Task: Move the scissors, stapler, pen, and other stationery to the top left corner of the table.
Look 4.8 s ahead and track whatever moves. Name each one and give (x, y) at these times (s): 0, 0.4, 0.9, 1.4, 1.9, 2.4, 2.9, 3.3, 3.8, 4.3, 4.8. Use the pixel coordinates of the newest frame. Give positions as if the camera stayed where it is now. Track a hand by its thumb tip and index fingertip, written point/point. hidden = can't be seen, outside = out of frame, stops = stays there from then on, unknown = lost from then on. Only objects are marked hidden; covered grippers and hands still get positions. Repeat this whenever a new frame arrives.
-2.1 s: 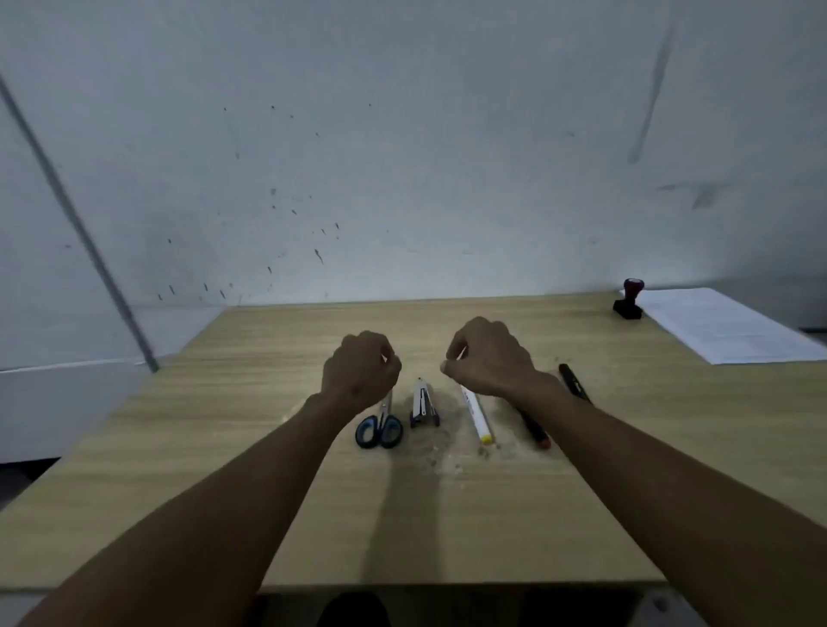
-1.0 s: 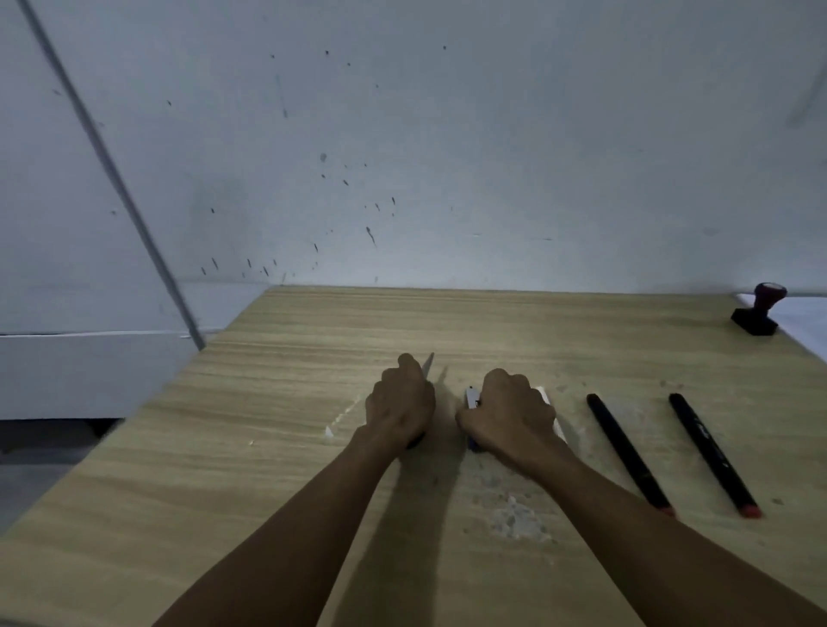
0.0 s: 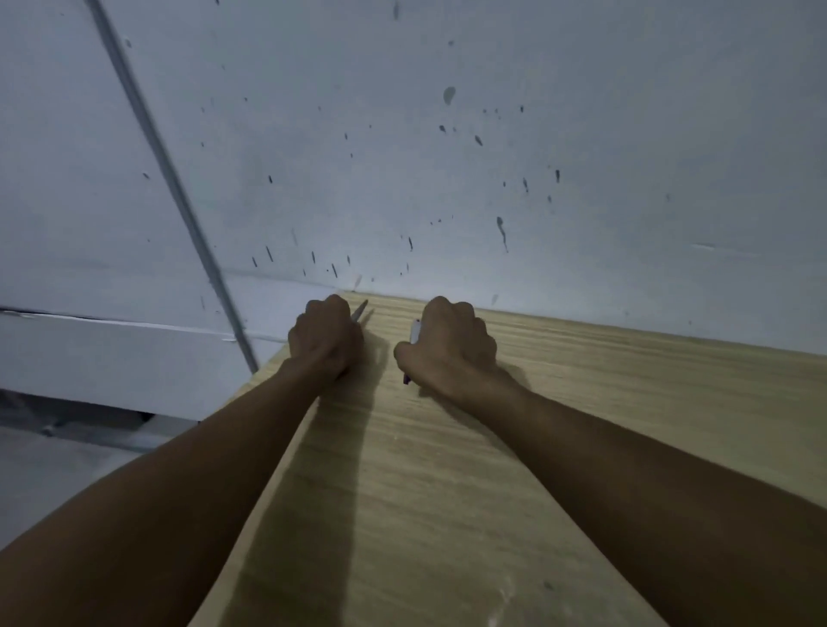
blue-handled scissors: (349, 328) (353, 329) (344, 337) (332, 343) stops
small metal stapler: (413, 346) (392, 340) (380, 337) (381, 333) stops
white marker with yellow end: outside outside outside outside outside outside outside (616, 544) (455, 368) (443, 345) (445, 343)
black pen with red end: outside outside outside outside outside outside outside outside (555, 427) (504, 374) (500, 371)
left hand: (349, 318)/(340, 323) (356, 314)/(345, 320) (337, 299)/(330, 322) (391, 314)/(394, 319) (762, 522)/(757, 522) outside outside (653, 554)/(595, 535) (461, 373)/(442, 371) (446, 344)/(427, 335) (449, 347)/(426, 334)
right hand: (414, 358)/(421, 349) (390, 344)/(398, 335) (374, 321)/(388, 320) (449, 349)/(475, 339) outside outside outside outside (551, 421)/(568, 413) (496, 366)/(509, 355) (484, 361)/(505, 352)

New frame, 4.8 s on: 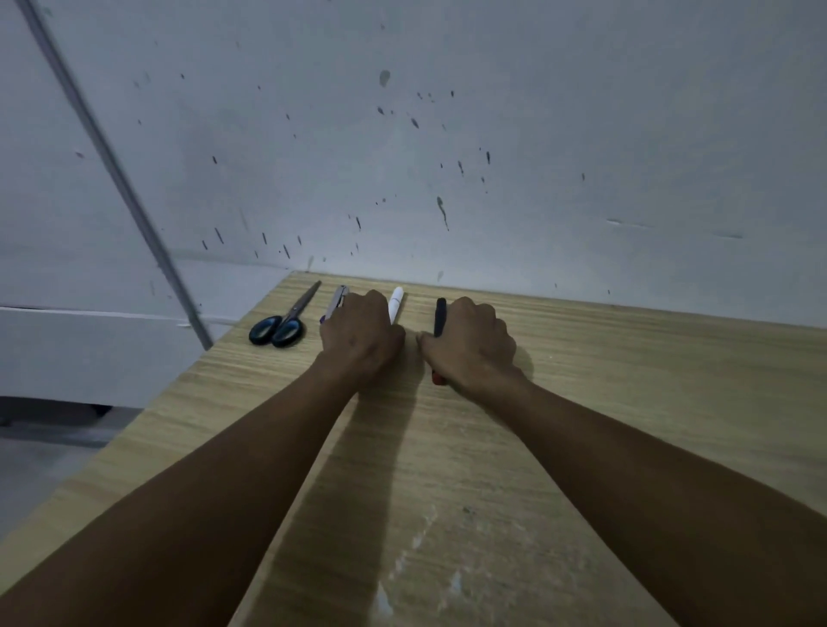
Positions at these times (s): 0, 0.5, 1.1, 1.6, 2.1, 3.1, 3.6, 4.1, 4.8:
black pen with red end: outside outside outside outside outside (516, 348) (494, 324) (488, 326) (480, 329)
left hand: (394, 320)/(373, 308) (395, 322)/(372, 307) (501, 337)/(478, 356) outside outside (519, 355)/(516, 357) (501, 332)/(490, 325) (523, 342)/(510, 327) outside
right hand: (425, 330)/(445, 322) (416, 317)/(442, 316) (586, 418)/(603, 398) outside outside (708, 478)/(722, 449) (670, 438)/(681, 417) (730, 457)/(741, 432) outside

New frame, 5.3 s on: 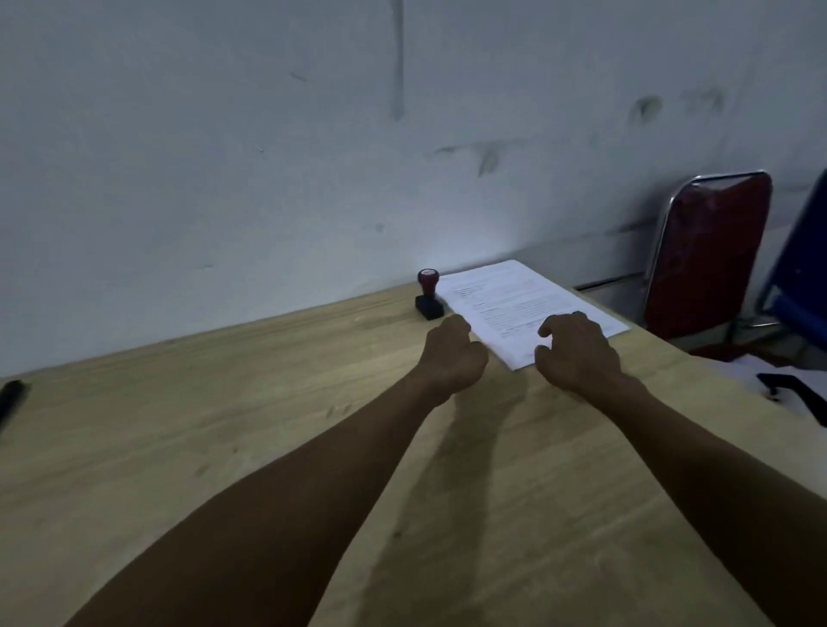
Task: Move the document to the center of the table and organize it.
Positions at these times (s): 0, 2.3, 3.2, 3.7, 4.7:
stack of printed pages: (523, 308) (528, 311) (379, 278) (163, 320) (191, 462)
left hand: (472, 348)/(469, 331) (506, 302)/(495, 290) (280, 326)/(272, 274) outside outside
right hand: (543, 349)/(541, 334) (558, 329)/(592, 313) (437, 295)/(436, 258) (160, 364)/(133, 326) (149, 493)/(118, 468)

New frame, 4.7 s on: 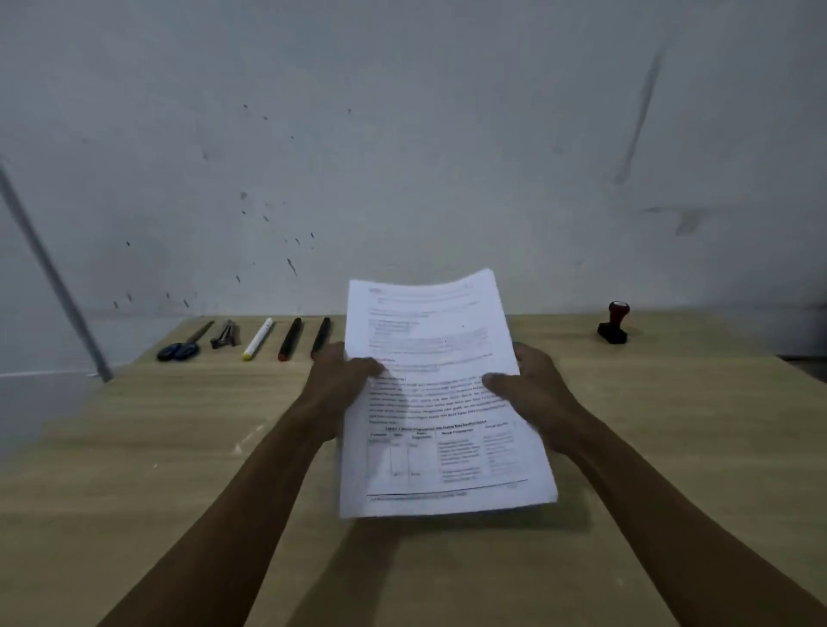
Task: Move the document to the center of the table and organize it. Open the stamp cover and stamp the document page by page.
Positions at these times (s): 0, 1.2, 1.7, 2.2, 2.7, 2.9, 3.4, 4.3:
stack of printed pages: (437, 394) (437, 470) (411, 473) stops
rubber stamp with red handle: (615, 323) (615, 323) (615, 323) (615, 323) (616, 322) (616, 326) (574, 343) (575, 406)
left hand: (380, 370)/(387, 354) (382, 447)/(357, 433) (483, 385)/(475, 376) (560, 356)/(558, 347) (552, 339)/(552, 334) (553, 340)/(552, 335) (580, 385)/(543, 329) (590, 459)/(573, 428)
right hand: (485, 380)/(475, 361) (487, 458)/(515, 446) (539, 400)/(561, 390) (616, 357)/(635, 349) (601, 329)/(618, 340) (603, 336)/(617, 345) (557, 357)/(573, 361) (550, 392)/(560, 379)

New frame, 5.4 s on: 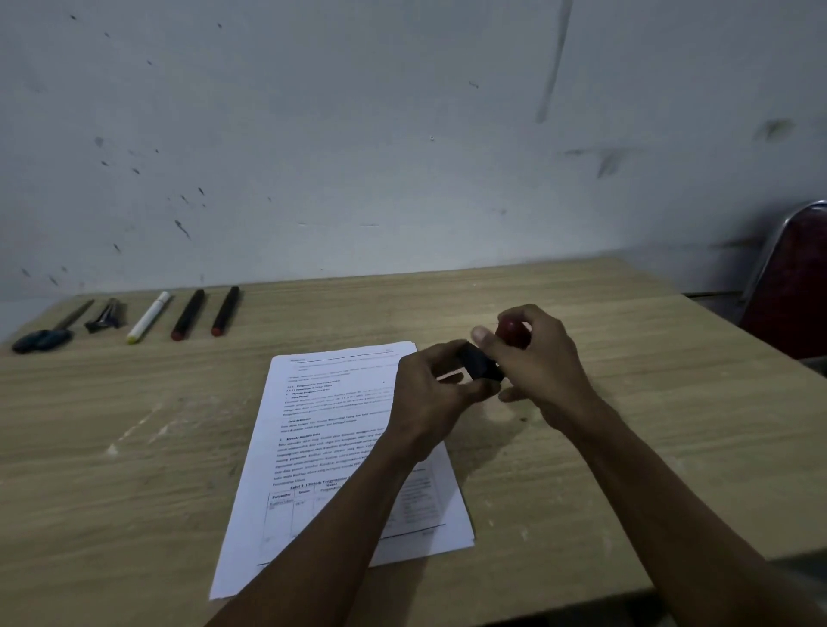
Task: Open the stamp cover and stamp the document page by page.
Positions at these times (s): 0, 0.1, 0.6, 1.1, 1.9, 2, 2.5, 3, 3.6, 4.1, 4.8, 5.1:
rubber stamp with red handle: (498, 348) (498, 349) (500, 357) (501, 355) (527, 359) (531, 362) (529, 369) (507, 362) (410, 404) (402, 407) stops
black stamp cover: hidden hidden hidden hidden (460, 390) (469, 391) (467, 401) stops
left hand: (495, 384)/(489, 359) (495, 382)/(490, 352) (489, 391)/(482, 339) (487, 385)/(485, 332) (499, 428)/(471, 368) (508, 425)/(480, 363) (486, 418)/(471, 361) (489, 412)/(460, 352) (349, 410)/(339, 381) (351, 427)/(351, 405) stops
right hand: (478, 327)/(494, 315) (469, 345)/(492, 316) (484, 351)/(493, 338) (471, 347)/(492, 334) (501, 352)/(524, 342) (504, 354)/(528, 344) (501, 362)/(525, 349) (509, 338)/(509, 342) (399, 390)/(409, 383) (393, 395)/(403, 388) (393, 396)/(411, 385) (396, 395)/(411, 391)

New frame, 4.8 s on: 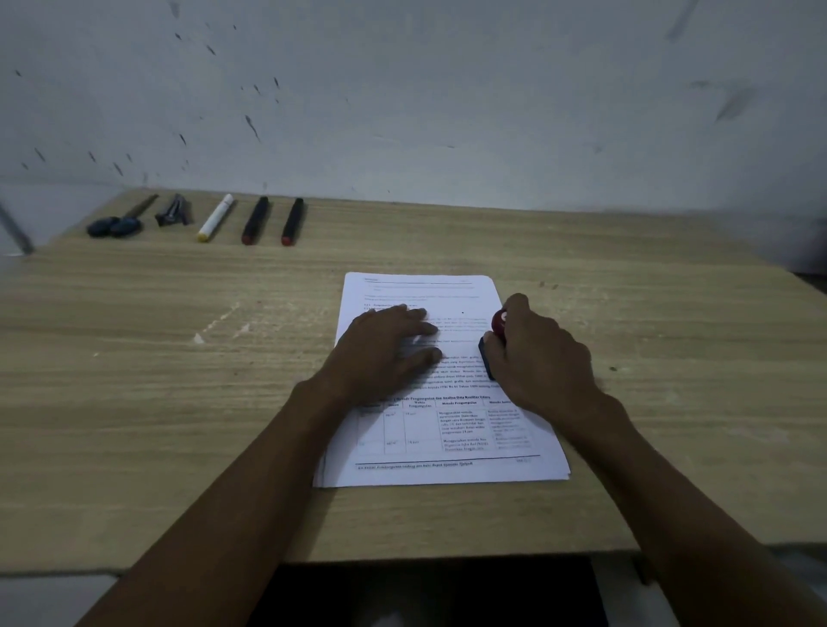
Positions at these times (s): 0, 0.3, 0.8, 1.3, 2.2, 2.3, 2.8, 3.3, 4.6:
single printed sheet: hidden hidden hidden hidden hidden hidden hidden (431, 372) (585, 270)
rubber stamp with red handle: (496, 341) (494, 341) (495, 339) (590, 319) (563, 323) (563, 322) (565, 324) (565, 324) hidden
left hand: (439, 352)/(430, 331) (439, 353)/(430, 330) (437, 355)/(431, 330) (437, 355)/(429, 333) (439, 352)/(434, 332) (440, 351)/(435, 332) (421, 317)/(417, 306) (395, 340)/(366, 316) (511, 187)/(501, 203)
right hand: (488, 326)/(506, 318) (491, 326)/(506, 324) (489, 326)/(506, 324) (586, 295)/(593, 294) (550, 310)/(559, 286) (546, 314)/(561, 283) (536, 357)/(568, 354) (506, 391)/(530, 383) (708, 275)/(704, 282)

